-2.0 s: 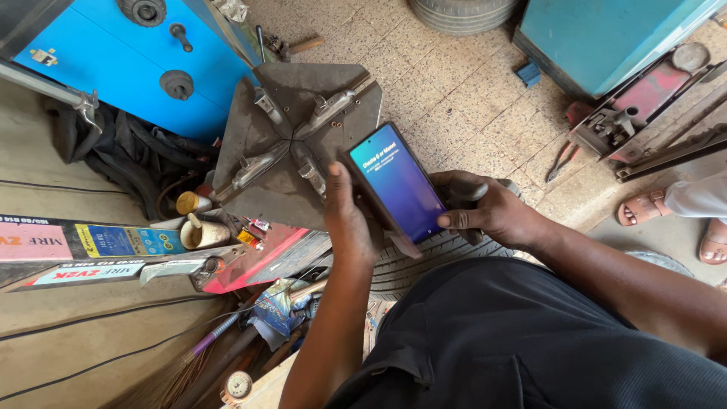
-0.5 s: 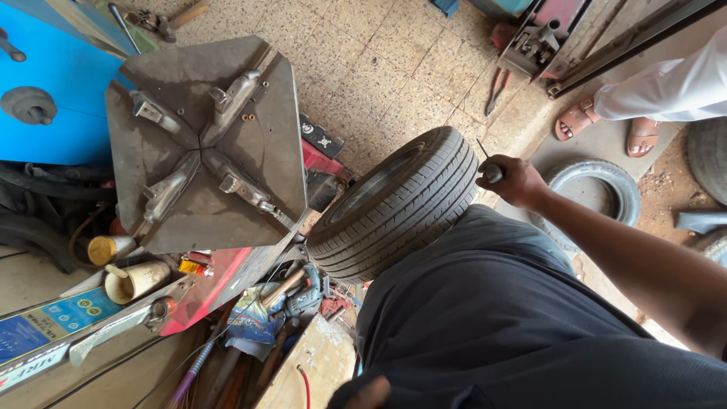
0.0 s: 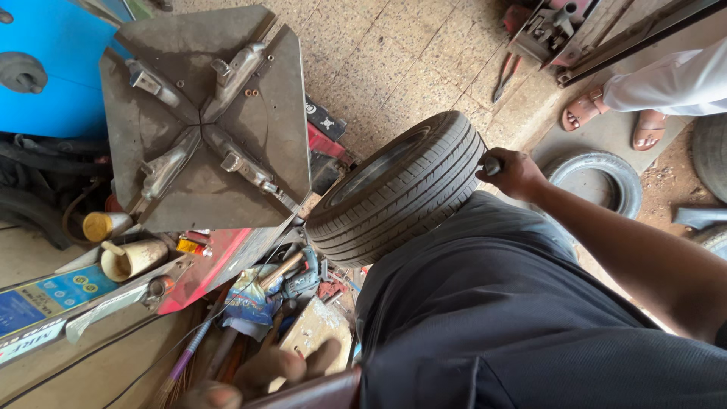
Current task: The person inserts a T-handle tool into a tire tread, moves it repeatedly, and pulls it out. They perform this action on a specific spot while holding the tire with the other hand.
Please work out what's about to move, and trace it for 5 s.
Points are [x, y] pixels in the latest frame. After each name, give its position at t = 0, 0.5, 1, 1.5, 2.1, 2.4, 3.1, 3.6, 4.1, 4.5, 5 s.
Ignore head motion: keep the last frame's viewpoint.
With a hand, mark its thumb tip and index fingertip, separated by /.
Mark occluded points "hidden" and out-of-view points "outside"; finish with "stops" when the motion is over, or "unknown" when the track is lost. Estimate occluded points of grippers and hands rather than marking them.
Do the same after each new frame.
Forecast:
car tire on wheel rim: [395, 189] [395, 189] [395, 189] [395, 189] [395, 189] [406, 183] [407, 179] stops
T-handle tire repair tool: [488, 165] [485, 166] [480, 170] [491, 167] [467, 181] [463, 180] [465, 173] [443, 198] [436, 201] [445, 188] [422, 203]
left hand: [362, 362]/[355, 333] [370, 369]/[364, 343] [368, 368]/[362, 345] [357, 365]/[351, 342] [342, 286]/[339, 255] [411, 197]/[384, 165] [423, 205]/[376, 176] [426, 198]/[375, 177] [418, 203]/[369, 176] [414, 198]/[368, 173] [416, 197]/[372, 172]
right hand: [476, 175]/[481, 165] [471, 179]/[478, 166] [467, 180]/[463, 164] [478, 175]/[474, 163] [459, 189]/[457, 173] [456, 186]/[454, 175] [452, 173]/[451, 164] [434, 198]/[432, 185] [427, 187]/[424, 189] [430, 187]/[426, 177] [424, 203]/[415, 190]

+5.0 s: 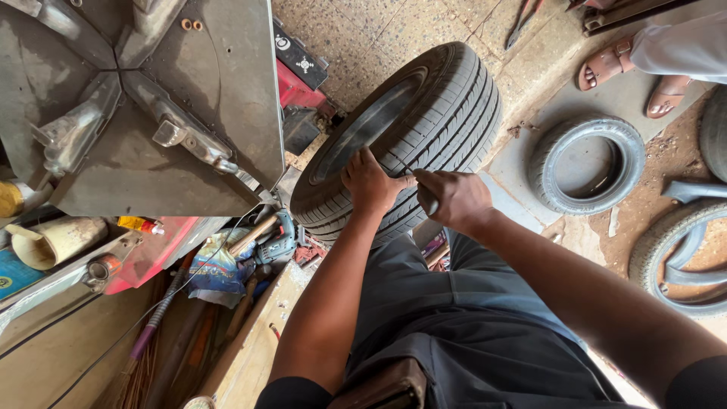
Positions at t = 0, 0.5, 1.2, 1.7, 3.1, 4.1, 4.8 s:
car tire on wheel rim: [396, 145] [400, 143] [402, 145] [401, 145] [402, 136] [403, 134] [386, 123]
T-handle tire repair tool: [425, 193] [443, 134] [473, 167] [462, 173] [453, 136] [536, 131] [504, 120]
left hand: [416, 179]/[361, 144] [420, 178]/[369, 145] [420, 188]/[366, 149] [433, 179]/[392, 128] [425, 166]/[393, 102] [397, 154]/[364, 94] [436, 74]/[389, 46]
right hand: [427, 194]/[417, 176] [423, 139]/[418, 127] [459, 169]/[459, 157] [459, 177]/[451, 154] [459, 143]/[444, 123] [520, 122]/[513, 125] [486, 116]/[479, 119]

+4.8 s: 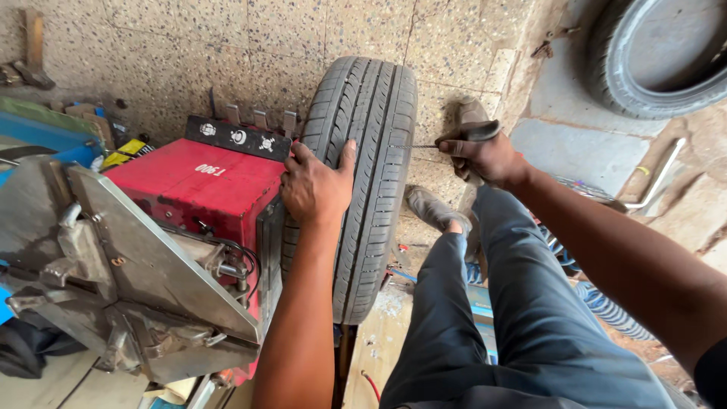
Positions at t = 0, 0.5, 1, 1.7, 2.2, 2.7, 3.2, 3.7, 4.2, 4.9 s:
T-handle tire repair tool: [471, 135] [460, 155] [463, 209] [461, 256] [424, 246] [462, 255] [460, 247] [449, 229] [420, 228] [454, 190]
left hand: [352, 146]/[291, 147] [341, 139]/[290, 149] [334, 129]/[287, 142] [327, 190]/[299, 191] [320, 189]/[289, 194] [319, 167]/[295, 186] [317, 162]/[287, 179] [318, 161]/[288, 182] [319, 165]/[291, 185] [318, 170]/[291, 187]
right hand: [444, 146]/[441, 147] [434, 159]/[433, 158] [432, 215]/[430, 214] [433, 260]/[433, 247] [401, 250]/[404, 257] [435, 258]/[433, 250] [432, 253]/[430, 242] [421, 238]/[429, 246] [407, 232]/[412, 237] [430, 197]/[441, 195]

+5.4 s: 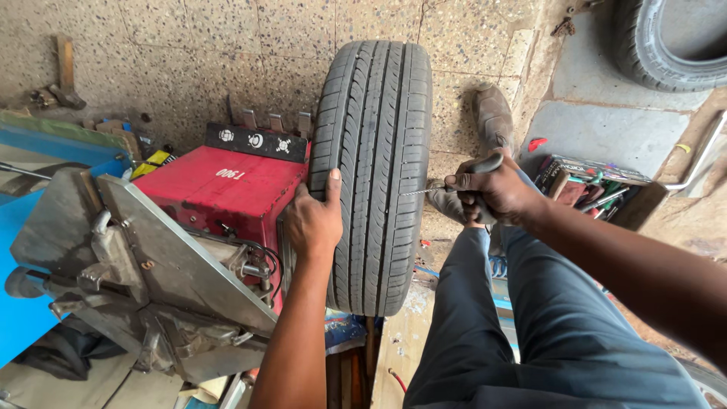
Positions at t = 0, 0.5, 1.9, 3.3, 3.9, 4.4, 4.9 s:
car tire on wheel rim: [370, 177] [369, 192] [383, 207] [414, 223] [411, 220] [411, 226] [417, 234]
T-handle tire repair tool: [475, 176] [530, 160] [380, 156] [433, 163] [438, 137] [407, 113] [446, 160]
left hand: [337, 173]/[306, 184] [335, 183]/[307, 196] [369, 238]/[331, 236] [420, 311]/[376, 293] [412, 311]/[370, 298] [414, 319]/[371, 304] [415, 330]/[376, 317]
right hand: [453, 178]/[469, 190] [504, 167]/[502, 163] [384, 152]/[400, 141] [426, 165]/[440, 155] [430, 145]/[434, 132] [400, 125]/[416, 121] [435, 164]/[436, 150]

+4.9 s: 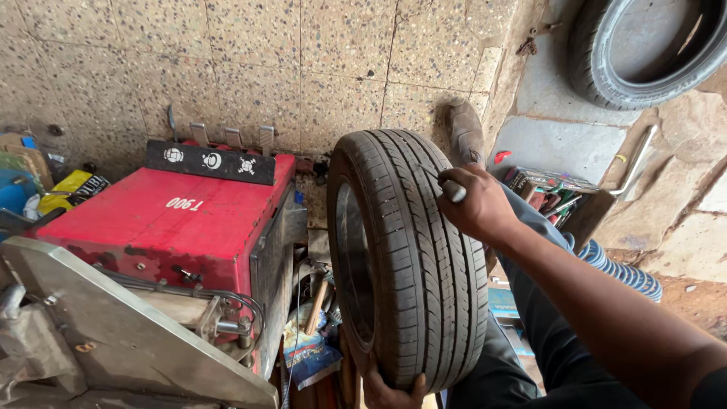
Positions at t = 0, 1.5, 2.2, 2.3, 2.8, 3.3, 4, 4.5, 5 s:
car tire on wheel rim: [407, 259] [406, 251] [422, 255] [424, 242] [416, 209] [404, 206] [379, 216] [365, 203] [354, 211]
T-handle tire repair tool: [451, 189] [510, 188] [483, 214] [490, 212] [498, 219] [531, 201] [508, 211] [476, 197] [493, 206]
left hand: [417, 367]/[370, 354] [404, 226]/[349, 199] [397, 207]/[376, 196] [408, 211]/[382, 194] [408, 220]/[346, 212] [386, 237]/[333, 222] [381, 235]/[314, 247] [360, 220]/[289, 230] [351, 227]/[283, 240]
right hand: [439, 193]/[440, 178] [494, 201]/[487, 198] [479, 208]/[468, 215] [485, 205]/[472, 210] [487, 211]/[476, 211] [510, 219]/[514, 209] [488, 231]/[485, 222] [452, 216]/[463, 224] [473, 208]/[472, 221]

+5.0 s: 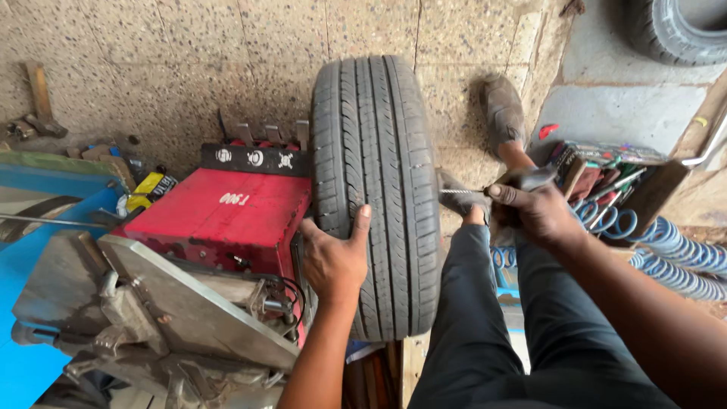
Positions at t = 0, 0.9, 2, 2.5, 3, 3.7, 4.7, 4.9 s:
car tire on wheel rim: [375, 195] [378, 194] [405, 205] [408, 200] [410, 191] [412, 198] [427, 190] [427, 193]
T-handle tire repair tool: [517, 185] [509, 171] [563, 171] [537, 121] [533, 127] [549, 119] [567, 115] [546, 179]
left hand: [370, 211]/[312, 224] [371, 216]/[319, 230] [406, 218]/[345, 231] [411, 219]/[356, 234] [413, 211]/[352, 223] [418, 232]/[359, 244] [447, 230]/[374, 236] [449, 228]/[381, 233]
right hand: [494, 188]/[496, 201] [482, 196]/[485, 188] [529, 175]/[535, 183] [517, 148]/[523, 139] [497, 141]/[511, 155] [513, 135]/[521, 135] [534, 127]/[532, 143] [521, 197]/[511, 179]

